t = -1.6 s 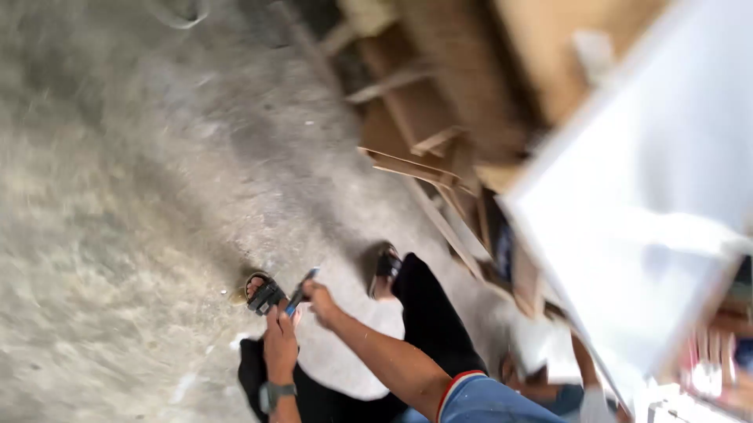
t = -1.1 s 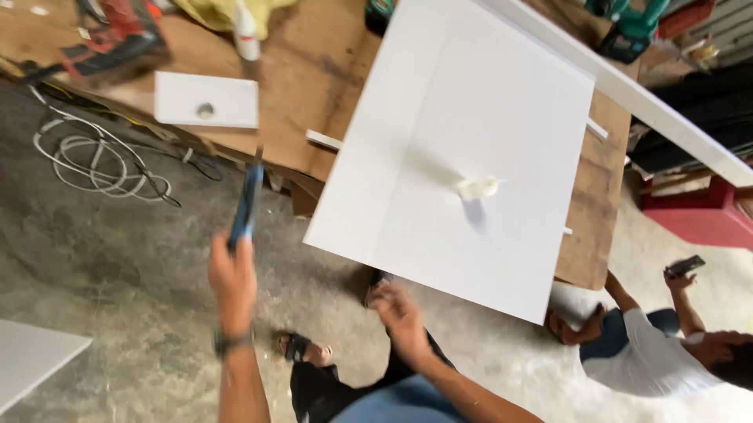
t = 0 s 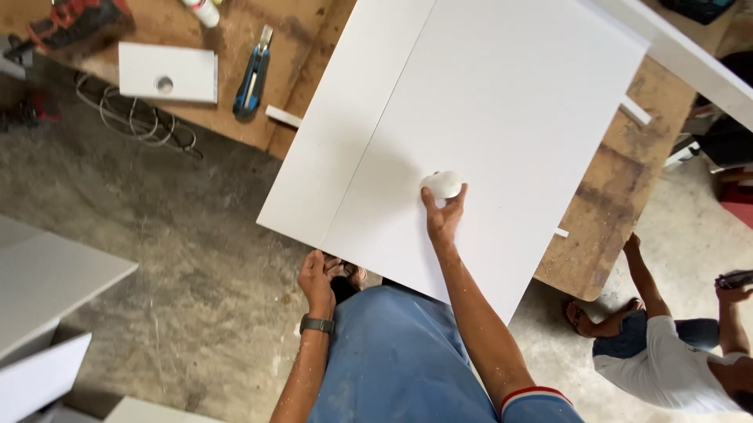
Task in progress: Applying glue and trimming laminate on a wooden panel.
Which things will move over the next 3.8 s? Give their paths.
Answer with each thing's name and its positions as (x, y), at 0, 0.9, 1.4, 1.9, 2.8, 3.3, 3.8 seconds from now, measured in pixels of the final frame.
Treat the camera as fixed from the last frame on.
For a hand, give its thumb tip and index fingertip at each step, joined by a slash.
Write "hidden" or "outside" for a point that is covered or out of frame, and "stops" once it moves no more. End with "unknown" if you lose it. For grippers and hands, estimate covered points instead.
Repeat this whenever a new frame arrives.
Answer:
translucent glue bottle with long thin nozzle: (441, 186) (478, 1) outside outside outside outside outside
left hand: (317, 252)/(323, 250) (300, 231)/(309, 235) (306, 240)/(312, 244) (309, 239)/(316, 241) (316, 232)/(323, 237) (322, 226)/(330, 229) (328, 210)/(336, 213)
right hand: (424, 188)/(449, 175) outside outside outside outside outside outside

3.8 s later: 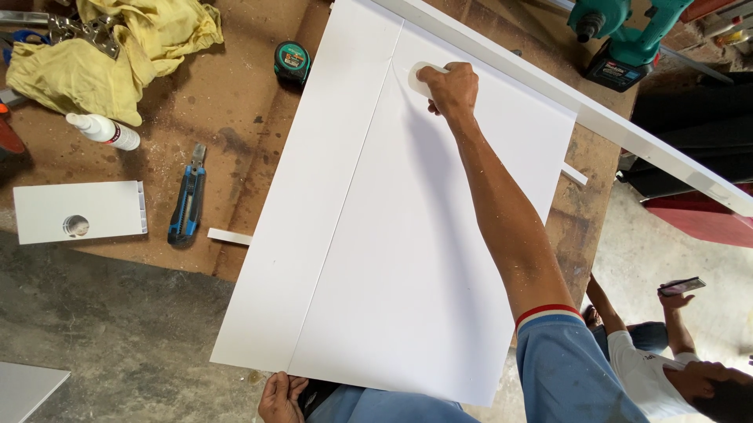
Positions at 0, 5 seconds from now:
translucent glue bottle with long thin nozzle: (427, 78) (423, 114)
right hand: (424, 74)/(436, 79) (420, 111)/(427, 119)

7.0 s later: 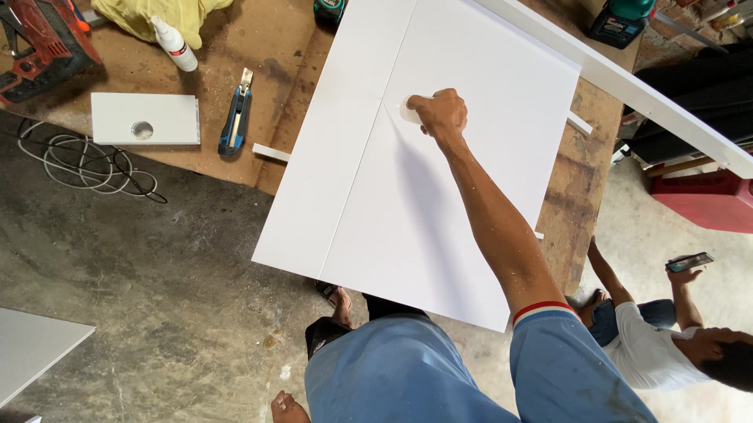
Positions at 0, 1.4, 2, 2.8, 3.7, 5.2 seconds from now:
translucent glue bottle with long thin nozzle: (418, 110) (417, 123) (411, 138) (409, 170) (391, 198) (425, 184)
left hand: (286, 392)/(281, 388) (282, 377)/(279, 372) (282, 374)/(279, 371) (282, 370)/(281, 366) (281, 373)/(279, 368) (295, 383)/(292, 377)
right hand: (412, 105)/(425, 115) (410, 116)/(422, 128) (405, 132)/(417, 141) (405, 165)/(418, 173) (385, 196)/(400, 202) (420, 187)/(427, 182)

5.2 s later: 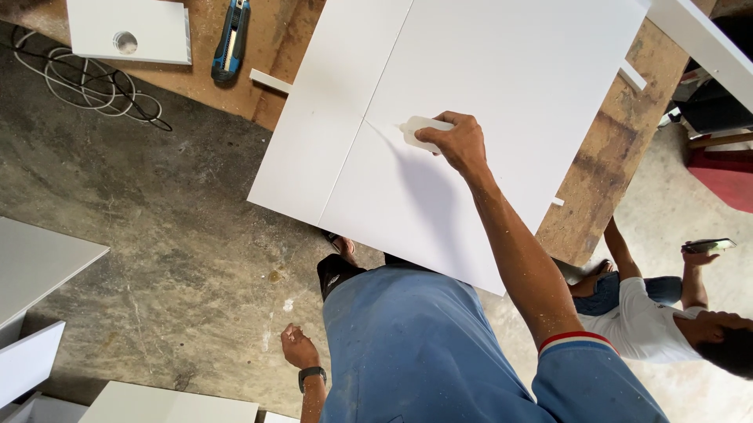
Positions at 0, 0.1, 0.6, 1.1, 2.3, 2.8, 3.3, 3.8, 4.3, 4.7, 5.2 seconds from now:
blue and black utility knife: (232, 36) (232, 36) (232, 36) (232, 36) (232, 36) (230, 23) outside outside outside outside outside
translucent glue bottle with long thin nozzle: (426, 133) (427, 132) (422, 140) (427, 134) (437, 142) (527, 145) (576, 92) (622, 117) (595, 107) (580, 112) (588, 108)
left hand: (294, 330)/(292, 324) (295, 331)/(293, 324) (295, 331)/(293, 325) (294, 332)/(292, 326) (260, 325)/(253, 322) (211, 72)/(175, 44) outside (374, 18)/outside outside outside outside
right hand: (419, 136)/(430, 131) (421, 135)/(431, 134) (417, 142)/(427, 138) (420, 135)/(431, 133) (436, 150)/(433, 136) (506, 144)/(539, 137) (561, 85)/(593, 92) (616, 106)/(641, 118) (581, 100)/(612, 105) (564, 103)/(591, 110) (571, 99)/(597, 106)

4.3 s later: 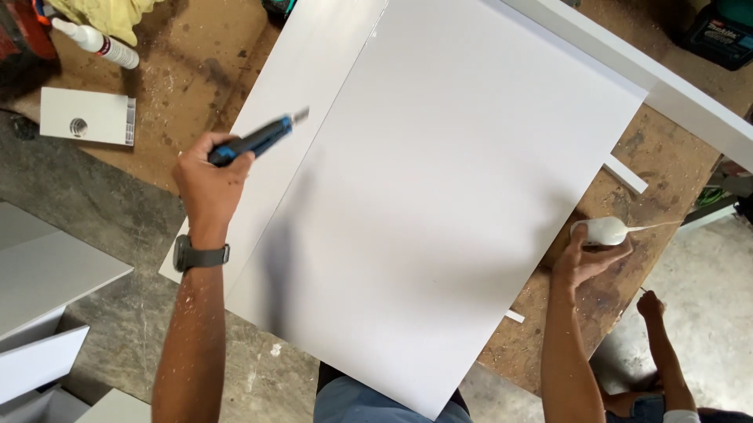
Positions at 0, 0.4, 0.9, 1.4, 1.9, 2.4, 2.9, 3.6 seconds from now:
blue and black utility knife: (256, 139) (256, 152) (331, 162) (409, 133) (460, 100) (451, 107) (457, 118) (447, 110)
translucent glue bottle with long thin nozzle: (601, 231) (587, 229) (594, 229) (591, 234) (592, 233) (584, 233) (581, 238) (573, 233)
left hand: (251, 157)/(239, 142) (246, 151)/(230, 147) (298, 162)/(285, 146) (309, 154)/(299, 139) (322, 136)/(315, 127) (304, 140)/(296, 128) (308, 139)/(300, 127) (312, 120)/(305, 113)
right hand: (582, 221)/(626, 231) (564, 219)/(604, 227) (570, 217)/(611, 225) (568, 222)/(606, 231) (570, 222)/(601, 229) (561, 221)/(598, 229) (561, 227)/(595, 236) (552, 221)/(582, 229)

